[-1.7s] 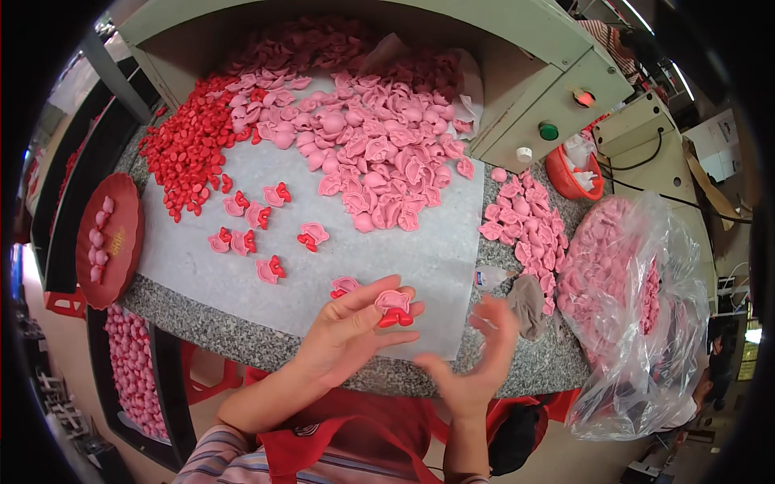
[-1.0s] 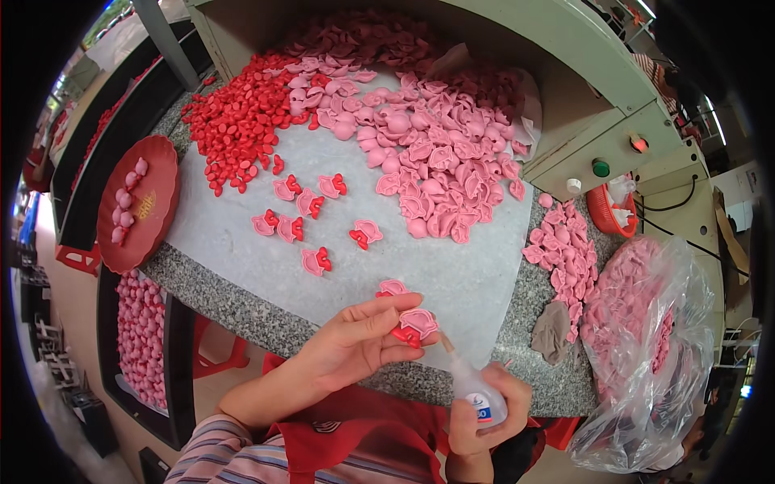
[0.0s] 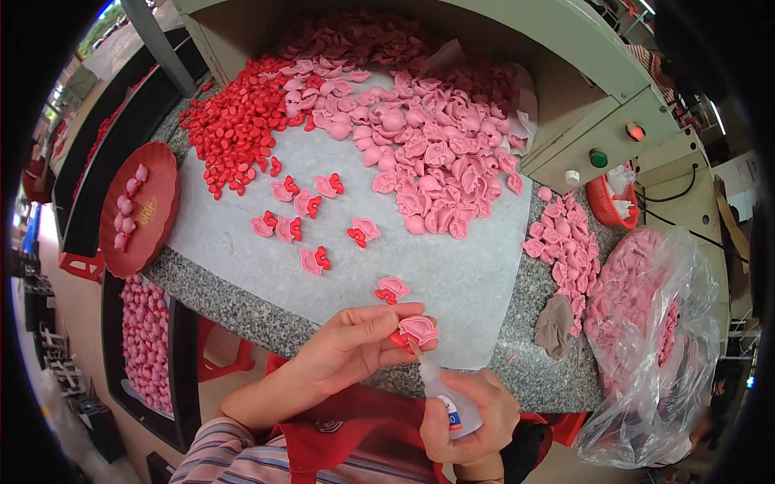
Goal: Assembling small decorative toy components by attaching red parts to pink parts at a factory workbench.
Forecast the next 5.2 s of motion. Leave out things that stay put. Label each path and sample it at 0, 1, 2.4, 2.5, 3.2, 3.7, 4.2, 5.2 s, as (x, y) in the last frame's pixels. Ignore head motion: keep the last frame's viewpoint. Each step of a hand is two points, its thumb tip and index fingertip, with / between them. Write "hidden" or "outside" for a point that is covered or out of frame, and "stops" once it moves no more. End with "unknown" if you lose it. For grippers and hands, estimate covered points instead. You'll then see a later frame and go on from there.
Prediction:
small glue bottle: (449, 403) (449, 406) (478, 397) (478, 397) (477, 392) (456, 394) (455, 396) (444, 401)
pink toy half with red feet: (415, 332) (416, 335) (408, 329) (408, 329) (404, 321) (401, 317) (400, 317) (406, 323)
left hand: (389, 314)/(420, 307) (390, 316)/(420, 311) (383, 316)/(412, 301) (383, 316)/(411, 300) (378, 308)/(403, 291) (375, 305)/(400, 289) (373, 304)/(400, 288) (380, 310)/(406, 295)
right hand: (431, 395)/(451, 374) (432, 396)/(452, 377) (453, 387)/(476, 368) (454, 387)/(476, 368) (454, 386)/(473, 367) (438, 386)/(456, 367) (438, 389)/(455, 370) (427, 398)/(445, 377)

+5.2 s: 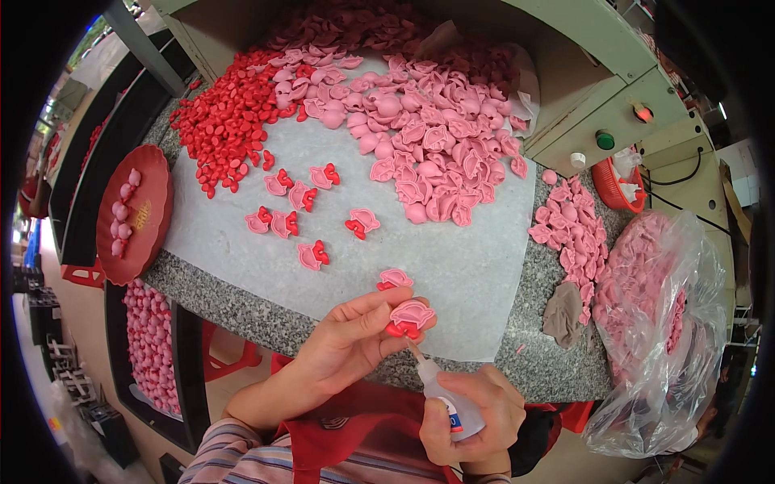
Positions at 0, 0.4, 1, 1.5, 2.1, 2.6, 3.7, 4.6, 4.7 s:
small glue bottle: (451, 404) (448, 404) (487, 348) (585, 356) (510, 305) (499, 316) (472, 369) (480, 368) (480, 369)
pink toy half with red feet: (409, 318) (410, 321) (395, 310) (420, 318) (417, 316) (410, 305) (433, 324) (436, 347) (435, 348)
pink toy half shell: hidden hidden hidden hidden (476, 290) (472, 296) (441, 323) (438, 349) (437, 349)
left hand: (381, 306)/(409, 288) (382, 308)/(410, 291) (370, 301)/(393, 282) (395, 303)/(417, 290) (386, 299)/(410, 286) (383, 291)/(408, 281) (418, 325)/(433, 303) (420, 358)/(434, 332) (420, 358)/(434, 332)
right hand: (433, 398)/(452, 376) (434, 398)/(450, 377) (479, 356)/(490, 321) (573, 341)/(579, 338) (488, 295)/(491, 291) (478, 309)/(478, 290) (440, 339)/(451, 321) (427, 367)/(449, 337) (426, 366)/(448, 340)

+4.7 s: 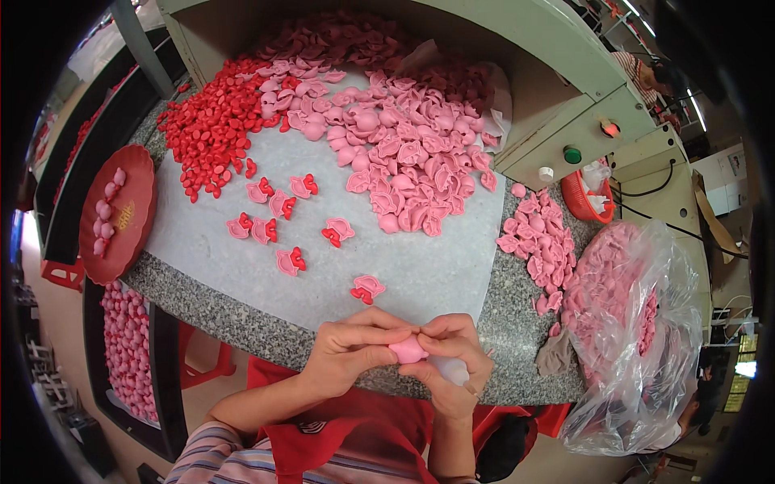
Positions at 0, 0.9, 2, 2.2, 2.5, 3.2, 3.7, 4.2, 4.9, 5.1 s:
small glue bottle: (451, 368) (440, 351) (420, 361) (417, 364) (415, 368) (446, 359) (444, 351) (450, 353) (547, 369) (549, 368)
pink toy half with red feet: (407, 348) (388, 340) (392, 330) (391, 332) (388, 333) (397, 361) (401, 355) (409, 354) (419, 342) (417, 344)
pink toy half shell: (409, 350) (388, 341) (384, 330) (382, 330) (379, 331) (393, 353) (396, 349) (405, 349) (414, 337) (411, 340)
left hand: (393, 359)/(406, 334) (396, 365)/(395, 326) (389, 342)/(403, 317) (387, 342)/(398, 320) (385, 349)/(393, 322) (390, 371)/(421, 345) (393, 367)/(417, 349) (403, 370)/(418, 348) (415, 351)/(430, 333) (416, 362)/(426, 338)
right hand: (399, 367)/(419, 341) (391, 355)/(406, 338) (369, 359)/(406, 302) (367, 358)/(402, 300) (366, 358)/(403, 301) (406, 369)/(396, 334) (405, 365)/(398, 330) (416, 365)/(410, 319) (539, 356)/(550, 354) (535, 355)/(541, 355)

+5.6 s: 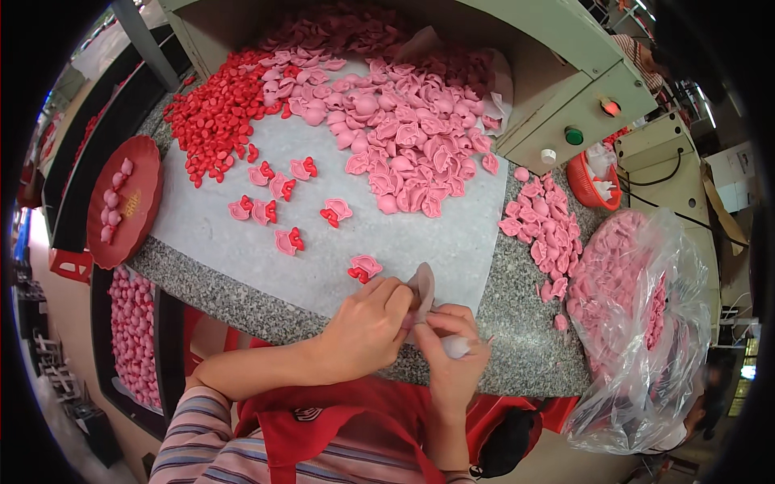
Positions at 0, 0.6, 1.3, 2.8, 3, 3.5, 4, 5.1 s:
small glue bottle: (455, 347) (490, 329) (477, 324) (462, 321) (502, 312) (499, 319) (557, 336) (488, 345)
pink toy half with red feet: (412, 318) (418, 311) (426, 280) (405, 301) (397, 285) (296, 212) (127, 194) (127, 194)
pink toy half with red feet: (335, 212) (335, 212) (335, 212) (335, 212) (335, 212) (335, 212) (335, 212) (410, 308)
grey wiping cloth: (420, 294) (447, 297) (453, 275) (482, 288) (496, 295) (442, 303) (540, 311) (553, 325)
pink toy half shell: (407, 316) (413, 311) (420, 284) (399, 301) (392, 287) (294, 213) (125, 195) (125, 195)
left hand: (404, 323)/(407, 305) (424, 326)/(419, 300) (408, 258)/(429, 269) (405, 320)/(398, 288) (394, 301)/(388, 269) (281, 225)/(270, 205) (307, 191)/(311, 175) (385, 291)/(412, 284)
right hand: (421, 328)/(429, 320) (466, 306)/(470, 303) (442, 299)/(461, 291) (432, 313)/(441, 291) (485, 299)/(500, 292) (467, 306)/(474, 307) (550, 313)/(559, 313) (475, 342)/(502, 321)

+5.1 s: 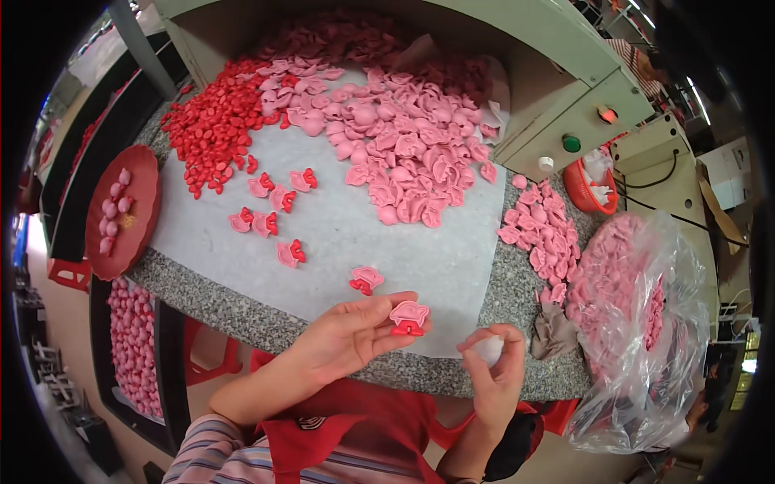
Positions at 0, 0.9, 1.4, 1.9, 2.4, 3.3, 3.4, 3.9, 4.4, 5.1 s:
small glue bottle: (487, 351) (424, 387) (424, 386) (424, 388) (424, 388) (440, 383) (442, 383) (449, 381) (449, 381) (435, 385)
pink toy half with red feet: (409, 318) (387, 311) (389, 314) (391, 317) (391, 320) (385, 321) (385, 321) (381, 315) (379, 312) (376, 309)
left hand: (384, 302)/(411, 294) (361, 296)/(390, 286) (361, 300)/(390, 289) (365, 301)/(393, 293) (365, 302)/(393, 296) (360, 303)/(389, 292) (360, 303)/(389, 292) (356, 299)/(385, 284) (352, 295)/(383, 283) (350, 293)/(379, 281)
right hand: (474, 349)/(500, 327) (403, 377)/(422, 358) (402, 374)/(420, 357) (401, 376)/(419, 358) (400, 376)/(418, 361) (416, 372)/(438, 356) (418, 372)/(440, 355) (432, 372)/(446, 354) (432, 372)/(446, 355) (416, 372)/(432, 355)

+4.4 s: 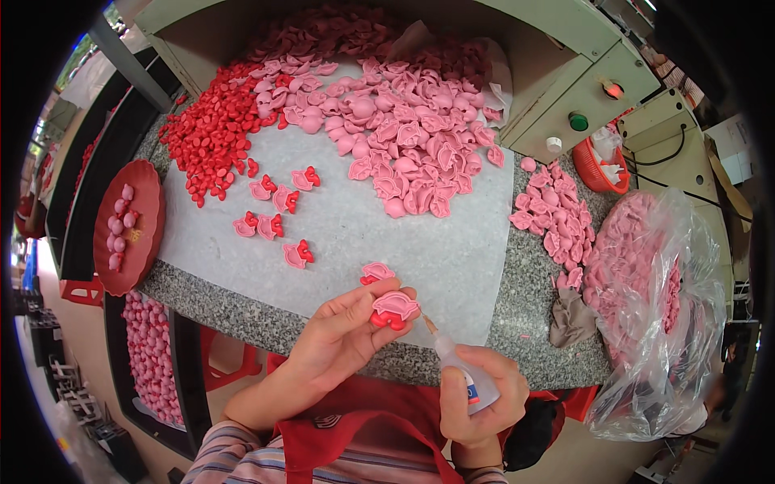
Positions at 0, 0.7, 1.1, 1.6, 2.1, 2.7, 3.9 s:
small glue bottle: (467, 379) (453, 384) (451, 383) (444, 392) (439, 389) (434, 388) (529, 250)
right hand: (450, 370)/(464, 352) (433, 370)/(450, 353) (427, 371)/(443, 353) (424, 378)/(438, 361) (418, 376)/(433, 359) (414, 376)/(428, 359) (516, 236)/(525, 229)

